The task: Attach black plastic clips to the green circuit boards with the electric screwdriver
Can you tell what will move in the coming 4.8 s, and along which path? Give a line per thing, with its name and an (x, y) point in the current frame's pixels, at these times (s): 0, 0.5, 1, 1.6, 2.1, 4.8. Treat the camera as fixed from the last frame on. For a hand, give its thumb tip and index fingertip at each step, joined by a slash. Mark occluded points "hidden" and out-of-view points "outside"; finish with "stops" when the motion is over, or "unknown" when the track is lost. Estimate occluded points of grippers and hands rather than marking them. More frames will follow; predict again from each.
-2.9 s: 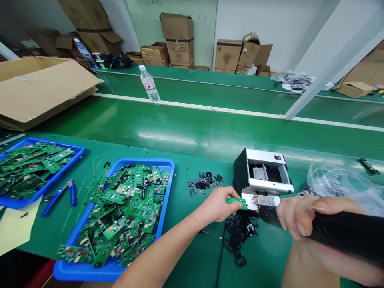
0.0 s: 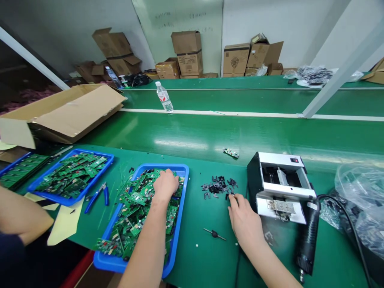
green circuit board: hidden (177, 169) (216, 193) (220, 198) (219, 201) (249, 203)
small black plastic clip: hidden hidden (226, 201) (230, 202) (229, 205) (259, 205)
left hand: (176, 176)/(170, 174) (183, 170)/(180, 168) (220, 197)/(218, 190) (225, 201)/(223, 197) (222, 206)/(228, 201) (256, 204)/(253, 204)
right hand: (232, 206)/(228, 198) (226, 199)/(228, 196) (230, 200)/(228, 199) (235, 200)/(233, 197) (233, 202)/(231, 200) unknown

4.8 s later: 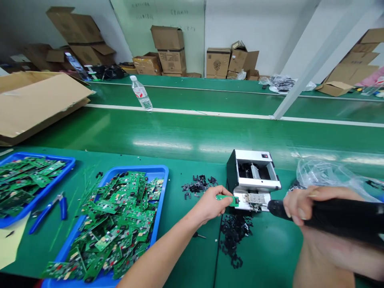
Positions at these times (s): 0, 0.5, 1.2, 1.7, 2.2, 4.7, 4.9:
black electric screwdriver: hidden (318, 213) (292, 188) (290, 187) (285, 185) (296, 211) (288, 205)

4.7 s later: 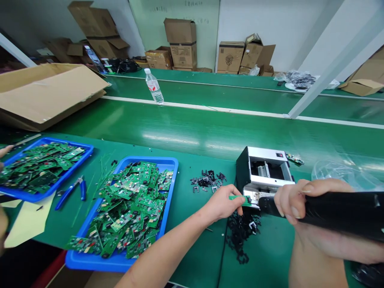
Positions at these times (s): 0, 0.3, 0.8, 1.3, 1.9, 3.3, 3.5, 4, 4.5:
black electric screwdriver: (327, 210) (319, 203) hidden (329, 222) (290, 222) (292, 218) stops
green circuit board: (240, 199) (240, 200) (240, 200) (230, 197) (220, 198) (235, 229) stops
left hand: (245, 200)/(241, 201) (245, 200)/(241, 200) (246, 199)/(242, 201) (232, 201)/(230, 199) (229, 200)/(224, 203) (240, 233)/(241, 230) (239, 233)/(243, 228) (243, 231)/(247, 227) (243, 232)/(247, 228)
right hand: outside/(297, 194) outside/(292, 189) (328, 208)/(285, 196) (342, 211)/(319, 206) (289, 221)/(292, 214) (247, 235)/(246, 233) (249, 238)/(246, 236) (251, 236)/(248, 233) (250, 235)/(249, 232)

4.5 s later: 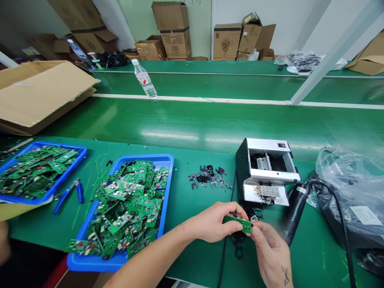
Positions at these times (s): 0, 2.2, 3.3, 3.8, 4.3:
black electric screwdriver: (295, 213) (363, 208) hidden hidden (320, 189)
green circuit board: (238, 223) (238, 193) (239, 196) stops
left hand: (244, 228)/(249, 223) (246, 195)/(241, 193) (245, 199)/(242, 197) stops
right hand: (252, 229)/(251, 225) outside/(317, 181) unknown

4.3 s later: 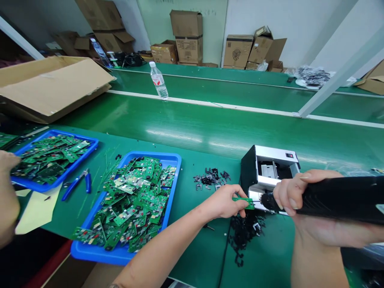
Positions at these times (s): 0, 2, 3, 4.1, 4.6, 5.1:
black electric screwdriver: (330, 199) (335, 222) hidden (348, 224) hidden hidden
green circuit board: (243, 202) (245, 203) (249, 202) (250, 204) (229, 167) (235, 129)
left hand: (250, 204)/(246, 202) (249, 205)/(246, 203) (251, 203)/(245, 202) (251, 202)/(247, 203) (226, 169)/(226, 167) (209, 146)/(211, 134)
right hand: outside/(307, 180) (336, 226)/(309, 231) unknown

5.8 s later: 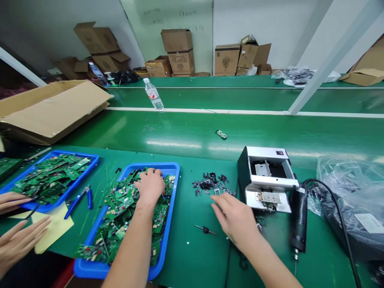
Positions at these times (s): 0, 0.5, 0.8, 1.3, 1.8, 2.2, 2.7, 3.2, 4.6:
green circuit board: hidden hidden (156, 181) (215, 206) (216, 213) (219, 211) (222, 219) (222, 218) (234, 197)
small black plastic clip: hidden hidden (210, 203) (231, 220) (233, 215) (232, 213) (234, 222) (233, 222) (245, 200)
left hand: (161, 175)/(160, 174) (158, 186)/(156, 180) (161, 178)/(160, 177) (222, 205)/(221, 204) (224, 212)/(218, 207) (222, 208)/(217, 196) (227, 222)/(224, 216) (227, 221)/(225, 218) (243, 198)/(239, 197)
right hand: (217, 205)/(213, 199) (195, 200)/(197, 192) (211, 203)/(209, 205) (231, 218)/(227, 215) (236, 213)/(232, 212) (236, 214)/(232, 211) (234, 225)/(231, 219) (234, 224)/(229, 219) (302, 204)/(308, 203)

